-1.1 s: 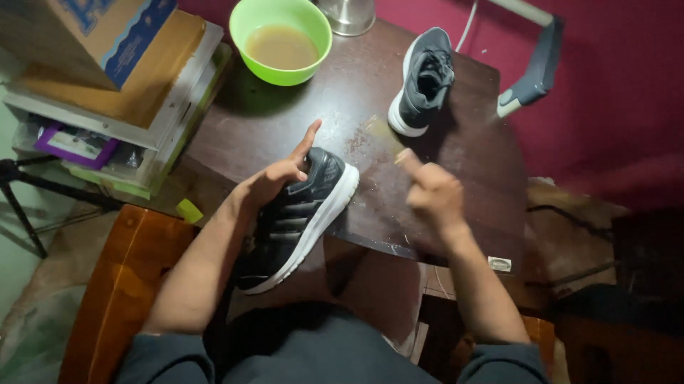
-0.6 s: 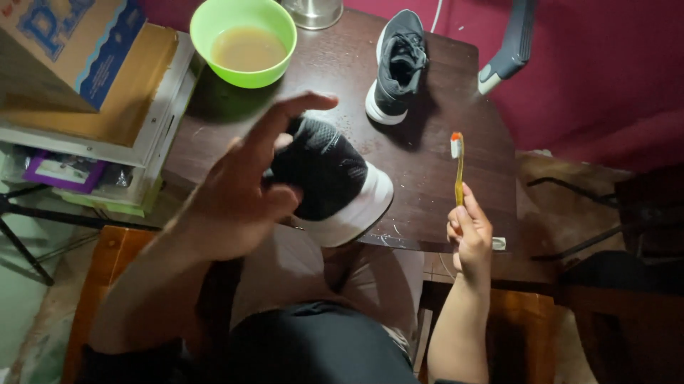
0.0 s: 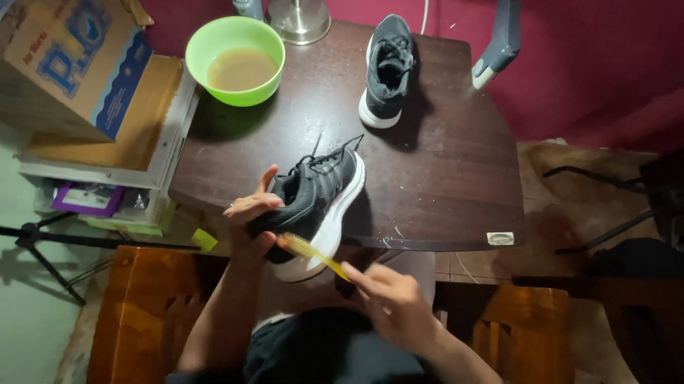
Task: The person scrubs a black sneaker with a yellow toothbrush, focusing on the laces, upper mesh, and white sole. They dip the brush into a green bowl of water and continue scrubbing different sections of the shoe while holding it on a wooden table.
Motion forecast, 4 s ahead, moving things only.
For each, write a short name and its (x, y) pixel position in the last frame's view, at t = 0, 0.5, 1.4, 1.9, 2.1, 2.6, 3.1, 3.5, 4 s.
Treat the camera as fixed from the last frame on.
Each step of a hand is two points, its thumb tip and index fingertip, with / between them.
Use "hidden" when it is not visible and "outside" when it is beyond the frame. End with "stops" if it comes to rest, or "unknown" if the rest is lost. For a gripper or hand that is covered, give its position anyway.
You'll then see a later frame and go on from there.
black sneaker with white sole: (313, 208) (291, 216) (282, 220) (287, 219) (286, 218) (291, 222) (293, 230) (306, 234) (329, 233)
yellow toothbrush: (318, 257) (332, 207) (355, 203) (327, 261) (366, 217) (380, 187) (354, 201) (401, 169) (389, 181)
left hand: (272, 237)/(282, 205) (230, 249)/(246, 212) (233, 250)/(244, 228) (231, 255)/(239, 228) (228, 257)/(238, 231) (231, 261)/(245, 234) (239, 271)/(254, 245) (268, 285)/(283, 267) (309, 311)/(326, 297)
right hand: (369, 285)/(353, 263) (361, 246)/(346, 223) (385, 249)/(368, 222) (371, 287)/(349, 264) (391, 260)/(374, 236) (407, 224)/(390, 208) (394, 232)/(376, 206) (433, 207)/(416, 182) (419, 226)/(395, 199)

